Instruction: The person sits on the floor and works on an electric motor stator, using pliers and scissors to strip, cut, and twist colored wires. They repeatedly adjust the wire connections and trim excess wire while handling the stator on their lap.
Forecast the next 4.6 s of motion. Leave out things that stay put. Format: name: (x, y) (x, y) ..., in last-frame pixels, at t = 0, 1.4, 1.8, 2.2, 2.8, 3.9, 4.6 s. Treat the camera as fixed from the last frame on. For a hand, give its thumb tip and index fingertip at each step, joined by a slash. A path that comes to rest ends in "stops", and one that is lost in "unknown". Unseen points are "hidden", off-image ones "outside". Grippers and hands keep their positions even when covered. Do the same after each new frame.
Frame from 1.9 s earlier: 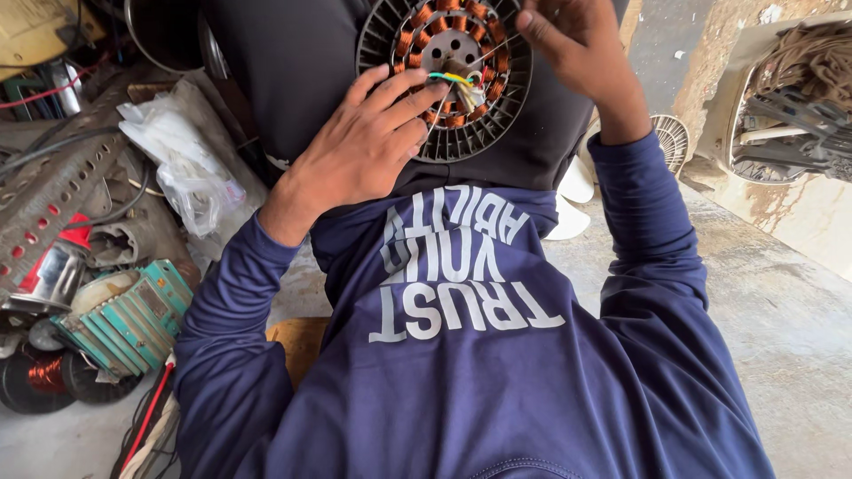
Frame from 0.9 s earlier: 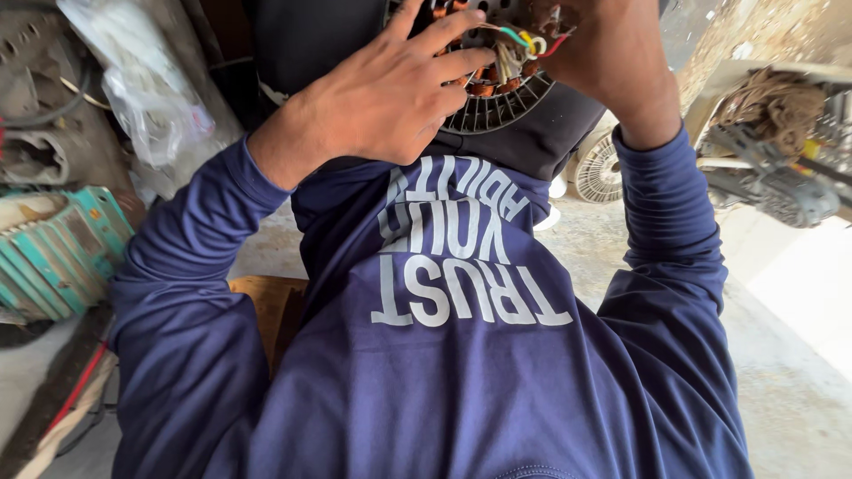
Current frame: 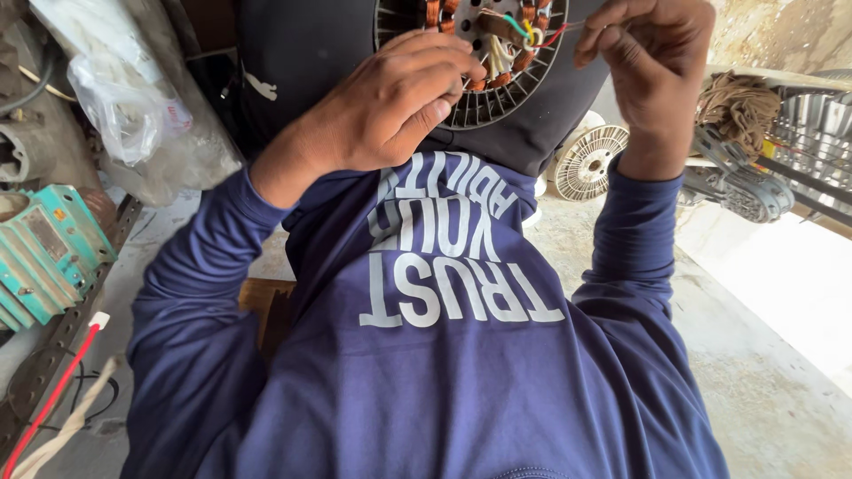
motor stator with copper coils and colored leads: (487, 21) (478, 0) outside (483, 1) (486, 13) (489, 12) (477, 22)
thin white tying string: hidden (499, 111) (508, 94) (503, 71) (496, 82) (533, 47) (522, 48)
left hand: (446, 100)/(443, 99) (490, 75)/(485, 37) (499, 76)/(496, 42) (494, 83)/(507, 49) (494, 94)/(486, 73) (470, 113)/(457, 119) (461, 91)/(451, 99)
right hand: (605, 30)/(601, 18) (509, 110)/(514, 99) (509, 120)/(513, 113) (503, 81)/(513, 74) (509, 89)/(509, 81) (579, 28)/outside (592, 15)/outside

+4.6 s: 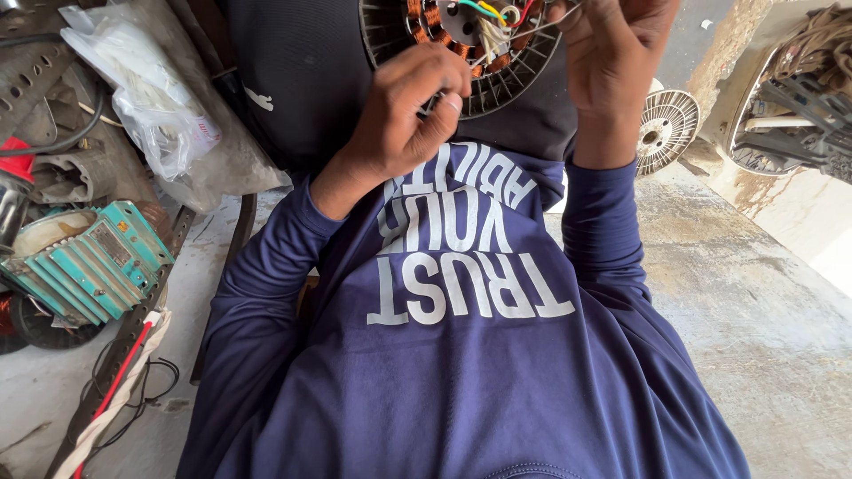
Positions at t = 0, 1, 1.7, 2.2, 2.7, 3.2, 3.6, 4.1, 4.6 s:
thin white tying string: (522, 36) (515, 51) (500, 54) (459, 54) (462, 52) (492, 68) (486, 56) (500, 59) (507, 61)
left hand: (454, 92)/(448, 100) (458, 125)/(454, 132) (441, 125)/(433, 134) (423, 99)/(418, 106) (447, 89)/(434, 95) (485, 73)/(491, 43) (482, 74)/(498, 56) (490, 79)/(502, 63) (504, 87)/(507, 46)

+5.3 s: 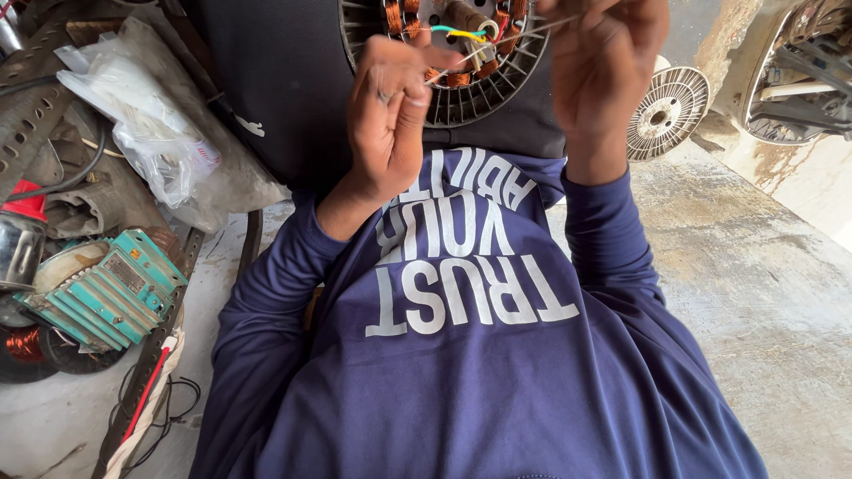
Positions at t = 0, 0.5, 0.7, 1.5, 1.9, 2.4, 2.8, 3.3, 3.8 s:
motor stator with copper coils and colored leads: (453, 23) (453, 15) (455, 16) outside outside outside outside stops
thin white tying string: (513, 37) (470, 44) (496, 39) (506, 39) (502, 40) (508, 22) outside outside outside
left hand: (413, 83)/(424, 86) (393, 87)/(407, 96) (431, 90)/(437, 62) (450, 105)/(429, 92) (510, 106)/(486, 76) (476, 88)/(454, 81) (505, 34)/outside (504, 16)/outside (504, 13)/outside
right hand: (595, 25)/(602, 10) outside (568, 12)/(553, 4) (550, 60)/(548, 67) (523, 62)/(530, 64) (536, 17)/(554, 16) outside outside outside/(517, 2)

